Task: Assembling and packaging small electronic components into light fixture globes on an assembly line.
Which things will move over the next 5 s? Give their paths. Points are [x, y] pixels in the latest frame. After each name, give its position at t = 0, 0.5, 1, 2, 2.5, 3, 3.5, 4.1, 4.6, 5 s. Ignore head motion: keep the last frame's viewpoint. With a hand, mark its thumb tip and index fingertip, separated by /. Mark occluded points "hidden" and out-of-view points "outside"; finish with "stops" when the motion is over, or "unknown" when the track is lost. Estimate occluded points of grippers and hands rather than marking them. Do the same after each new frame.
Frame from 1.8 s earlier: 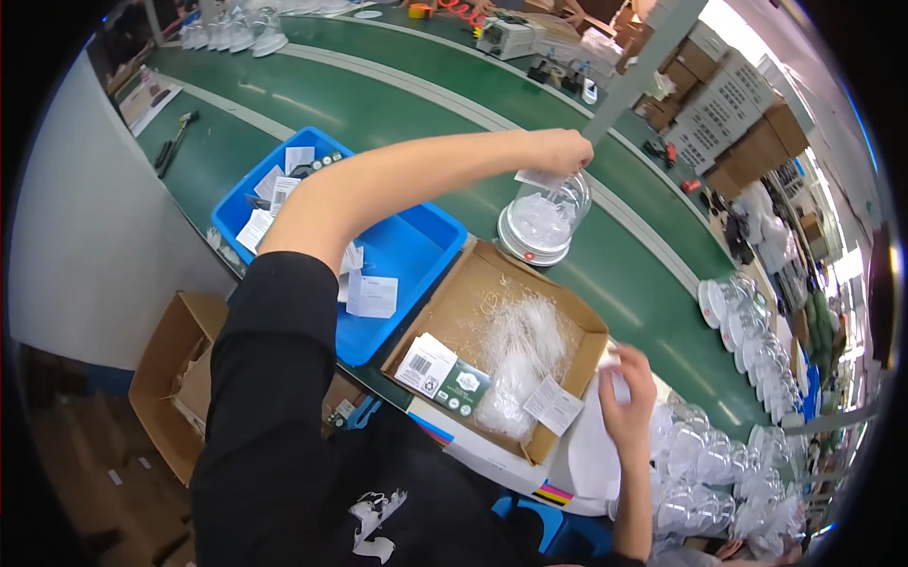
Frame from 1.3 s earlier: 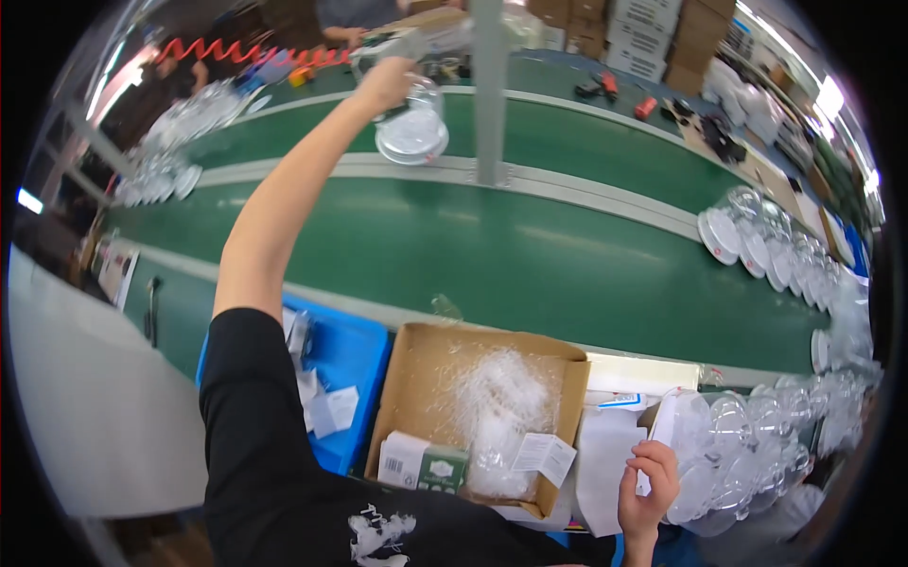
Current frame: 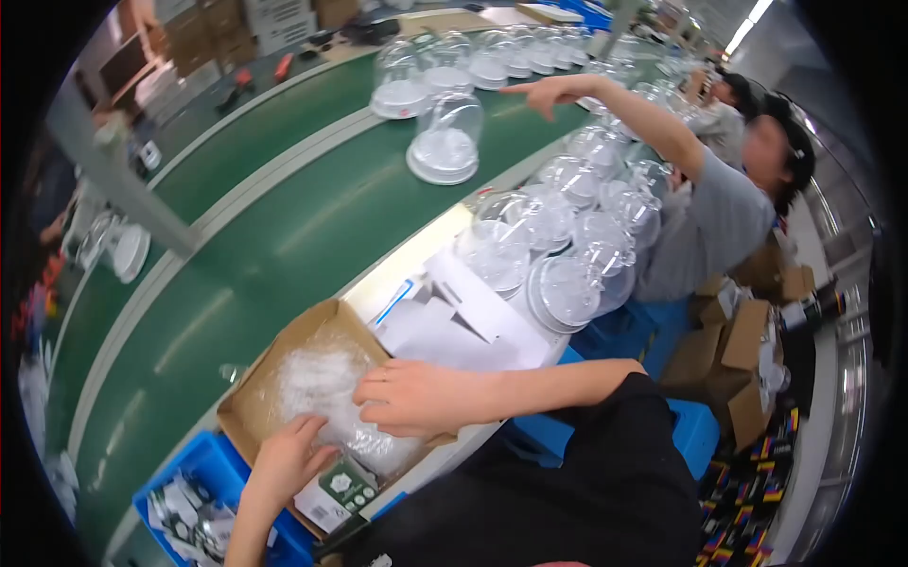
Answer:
clear dome with white base: [445, 139] [445, 139] [445, 139] [445, 139] [400, 149] [346, 103] [319, 116] [333, 113] stops
left hand: [324, 452]/[318, 426] [316, 426]/[313, 421] [290, 412]/[294, 412] [310, 427]/[309, 422] [319, 427]/[318, 422] [322, 428]/[321, 422] [321, 432]/[318, 426] [319, 410]/[320, 403] [310, 412]/[309, 406] [305, 413]/[310, 411]
right hand: [385, 429]/[376, 416] [333, 410]/[332, 402] [314, 415]/[320, 408] [339, 220]/[339, 201] [399, 95]/[399, 92] [350, 61]/[349, 60] [328, 70]/[329, 67] [329, 72]/[317, 50] [141, 330]/[121, 298] [238, 463]/[229, 444]

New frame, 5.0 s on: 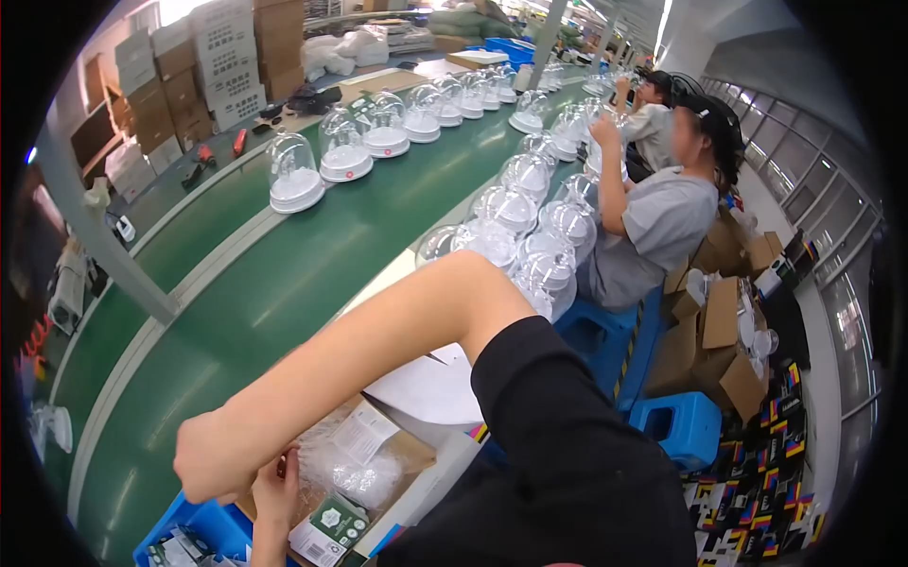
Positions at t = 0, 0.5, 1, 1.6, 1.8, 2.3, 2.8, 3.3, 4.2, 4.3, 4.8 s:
green and white label card: [329, 530] [329, 530] [329, 530] [329, 530] [329, 530] [329, 530] [329, 530] [326, 527] [298, 419] [300, 426] [284, 439]
left hand: [291, 453]/[295, 452] [256, 442]/[263, 443] [281, 462]/[272, 442] [276, 460]/[277, 458] [283, 451]/[283, 449] [197, 494]/[182, 483] [311, 522]/[285, 505] [326, 519]/[308, 502] [291, 425]/[282, 409] [289, 425]/[280, 410] [275, 425]/[253, 425]
right hand: [226, 495]/[217, 479] [269, 448]/[275, 436] [268, 412]/[275, 414] [280, 436]/[288, 433] [294, 430]/[285, 428] [294, 422]/[288, 419] [276, 419]/[271, 422] [277, 430]/[278, 434] [311, 396]/[307, 400] [319, 398]/[319, 405] [304, 435]/[303, 436]

